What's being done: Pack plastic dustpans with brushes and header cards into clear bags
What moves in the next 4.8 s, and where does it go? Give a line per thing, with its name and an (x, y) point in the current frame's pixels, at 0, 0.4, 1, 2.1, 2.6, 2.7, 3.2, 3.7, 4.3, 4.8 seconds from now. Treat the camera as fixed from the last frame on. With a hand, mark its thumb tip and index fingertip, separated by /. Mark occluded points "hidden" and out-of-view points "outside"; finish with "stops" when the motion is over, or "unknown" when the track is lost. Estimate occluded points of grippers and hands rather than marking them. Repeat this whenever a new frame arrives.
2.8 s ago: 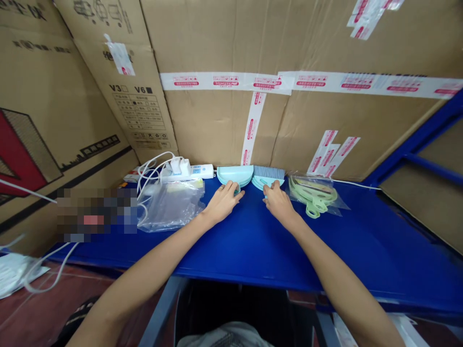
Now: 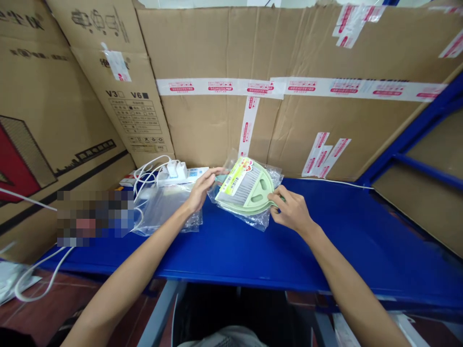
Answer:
green plastic dustpan: (251, 191) (247, 193) (248, 195) (253, 194) (252, 196) (253, 196) (250, 201) stops
green hand brush: (252, 188) (249, 190) (250, 192) (256, 190) (255, 192) (255, 191) (253, 199) stops
clear plastic bag: (247, 190) (244, 192) (245, 193) (248, 194) (247, 196) (248, 196) (246, 202) stops
yellow-green header cards: (236, 176) (233, 181) (232, 184) (241, 180) (239, 183) (239, 184) (234, 192) (233, 191) (234, 190) (231, 192)
left hand: (216, 174)/(224, 170) (222, 180)/(226, 175) (229, 187)/(230, 181) (228, 194)/(233, 186) (226, 204)/(238, 204) (227, 203)/(236, 206) (235, 210)/(240, 202) (233, 198)/(233, 199) (220, 177)/(232, 184) (231, 186)/(231, 190)
right hand: (277, 204)/(267, 199) (276, 205)/(266, 203) (277, 205)/(270, 204) (277, 201)/(281, 200) (276, 205)/(284, 203) (279, 204)/(284, 203) (283, 208)/(279, 207) stops

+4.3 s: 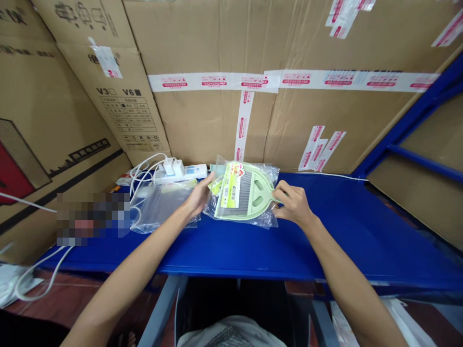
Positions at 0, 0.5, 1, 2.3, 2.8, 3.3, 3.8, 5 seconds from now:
green plastic dustpan: (248, 194) (247, 195) (255, 187) (297, 183) (305, 188) stops
green plastic dustpan: (247, 200) (246, 201) (255, 192) (296, 188) (305, 194) stops
green hand brush: (250, 192) (249, 193) (258, 186) (299, 179) (305, 185) stops
clear plastic bag: (244, 193) (244, 194) (251, 187) (301, 181) (308, 191) stops
yellow-green header cards: (231, 185) (228, 187) (215, 175) (237, 192) (243, 199) (257, 199) (255, 197) (194, 334)
stack of clear bags: (164, 206) (164, 206) (164, 206) (164, 206) (164, 206) (170, 208) (172, 223) (187, 211)
left hand: (217, 172)/(229, 180) (227, 181)/(228, 186) (216, 172)/(216, 174) (236, 190)/(235, 196) (242, 194)/(240, 199) (191, 198)/(189, 196) (190, 201)/(190, 188) (181, 192)/(179, 186)
right hand: (279, 200)/(277, 202) (278, 199)/(276, 204) (287, 194)/(285, 196) (301, 199)/(306, 191) (244, 201)/(247, 193) (258, 196)/(259, 196) (257, 194)/(258, 196) outside

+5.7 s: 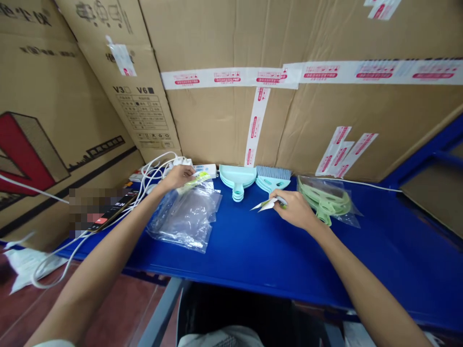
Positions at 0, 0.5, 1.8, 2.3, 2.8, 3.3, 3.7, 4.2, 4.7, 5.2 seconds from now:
clear plastic bag: (328, 200) (328, 200) (328, 200) (328, 200) (328, 200) (328, 200) (328, 200) (328, 200) (328, 200) (318, 197)
yellow-green header cards: (266, 204) (263, 213) (259, 216) (250, 216) (262, 205) (274, 203) (291, 199) (292, 203) (298, 218) (312, 250)
yellow-green header cards: (195, 179) (216, 165) (257, 213) (250, 215) (262, 204) (273, 202) (290, 198) (292, 201) (298, 217) (312, 250)
stack of clear bags: (186, 216) (186, 216) (186, 216) (186, 216) (184, 217) (186, 200) (185, 201) (179, 202) stops
left hand: (197, 180)/(194, 179) (207, 168)/(212, 162) (244, 212)/(255, 207) (247, 213)/(255, 210) (185, 268)/(220, 230) (192, 220)/(218, 207) (203, 227)/(225, 214) (239, 201)/(246, 194) (236, 200)/(244, 194) (234, 199)/(243, 193)
right hand: (275, 203)/(270, 202) (273, 210)/(270, 212) (267, 218)/(261, 213) (261, 221)/(254, 216) (265, 213)/(268, 207) (268, 210)/(272, 201) (284, 207)/(289, 197) (286, 207)/(291, 200) (296, 218)/(303, 212) (322, 212)/(337, 206)

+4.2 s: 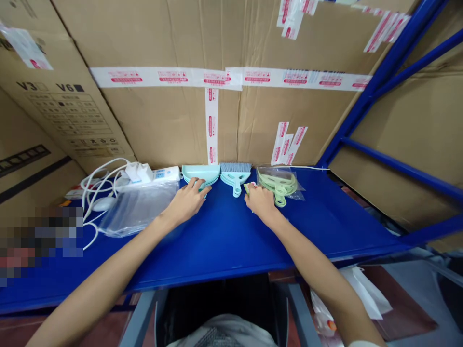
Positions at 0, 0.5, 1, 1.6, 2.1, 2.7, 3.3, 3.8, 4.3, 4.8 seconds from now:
green plastic dustpan: (277, 180) (277, 180) (273, 182) (280, 175) (237, 183) (226, 190) (219, 184) (217, 186) (216, 181) (213, 180)
green plastic dustpan: (277, 186) (277, 186) (272, 187) (279, 182) (236, 190) (225, 196) (219, 190) (217, 193) (215, 187) (212, 186)
green hand brush: (278, 176) (278, 176) (274, 178) (281, 171) (241, 181) (230, 189) (222, 181) (221, 184) (219, 178) (215, 177)
clear plastic bag: (280, 182) (280, 182) (273, 180) (278, 175) (234, 185) (226, 192) (218, 185) (218, 187) (219, 179) (219, 176)
yellow-green header cards: (249, 188) (245, 202) (243, 225) stops
yellow-green header cards: (249, 187) (245, 201) (243, 225) stops
left hand: (204, 195)/(211, 187) (201, 195)/(209, 188) (199, 194)/(208, 186) (196, 189)/(204, 185) (194, 181)/(202, 172) (196, 184)/(201, 179) (199, 182)/(200, 186) (198, 184)/(199, 187) (194, 181)/(200, 182) (191, 178)/(195, 182)
right hand: (248, 194)/(252, 187) (256, 201)/(262, 196) (275, 192)/(286, 185) (290, 182)/(297, 187) (262, 198)/(278, 206) (251, 200)/(265, 207) (246, 195)/(256, 183) (230, 164)/(237, 173) (222, 156)/(232, 161) (234, 151)/(238, 159)

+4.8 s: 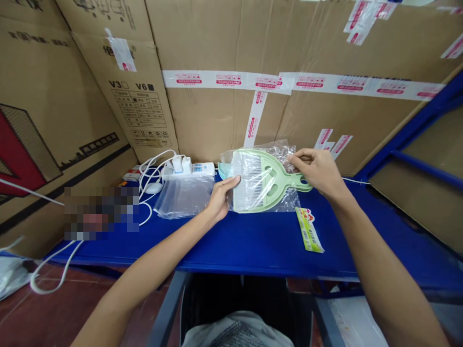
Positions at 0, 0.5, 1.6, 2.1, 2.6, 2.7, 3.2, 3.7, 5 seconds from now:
green plastic dustpan: (260, 181) (254, 180) (266, 192) (251, 192) (256, 222) (255, 222) (247, 225) stops
green plastic dustpan: (260, 187) (254, 185) (266, 197) (250, 198) (256, 228) (255, 229) (251, 229) stops
green hand brush: (262, 179) (256, 179) (267, 191) (254, 190) (261, 220) (260, 221) (249, 222) stops
clear plastic bag: (263, 178) (259, 174) (283, 175) (324, 147) (289, 160) (277, 160) (187, 167) (189, 194) (189, 196)
left hand: (243, 177)/(241, 181) (237, 174)/(237, 177) (248, 191)/(245, 186) (239, 178)/(237, 177) (245, 204)/(239, 187) (244, 205)/(237, 189) (213, 217)/(222, 209) (188, 213)/(192, 200) (186, 197)/(190, 191)
right hand: (287, 156)/(288, 164) (281, 160)/(284, 164) (288, 166)/(288, 173) (346, 115)/(354, 125) (303, 148)/(313, 122) (291, 147)/(294, 125) (211, 163)/(207, 151) (210, 195)/(203, 182) (223, 207)/(213, 198)

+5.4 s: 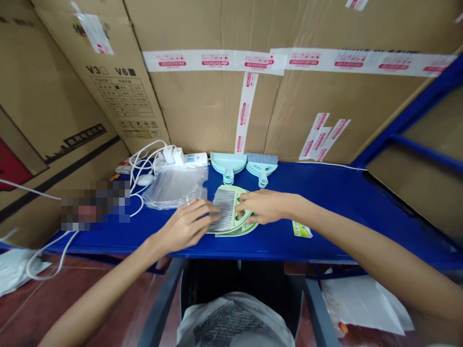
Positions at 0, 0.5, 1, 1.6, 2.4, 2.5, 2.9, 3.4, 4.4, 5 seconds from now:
green plastic dustpan: (234, 212) (243, 150) (225, 163) (229, 161) (225, 163) stops
green plastic dustpan: (234, 222) (234, 222) (234, 222) (234, 222) (242, 191) (233, 159) (221, 157) (227, 158) stops
green hand brush: (234, 208) (243, 142) (230, 141) (260, 165) stops
green hand brush: hidden (243, 210) (243, 210) (243, 210) (247, 185) (238, 155) (223, 153) (236, 130) (262, 161) (262, 162)
left hand: (208, 221)/(220, 219) (218, 251)/(229, 251) (223, 241)/(233, 241) (225, 181)/(234, 178) (210, 166)/(216, 164) (209, 167)/(215, 165) (214, 172)/(220, 165) (224, 176)/(230, 171) (224, 180)/(234, 168) (225, 181)/(235, 171)
right hand: (249, 222)/(239, 218) (239, 164)/(245, 162) (226, 151)/(233, 153) (255, 173)/(259, 164) (259, 198)/(261, 196) (243, 166)/(253, 173) (221, 162)/(225, 162) (236, 144)/(240, 144) (258, 184)/(258, 179) (261, 184)/(257, 178)

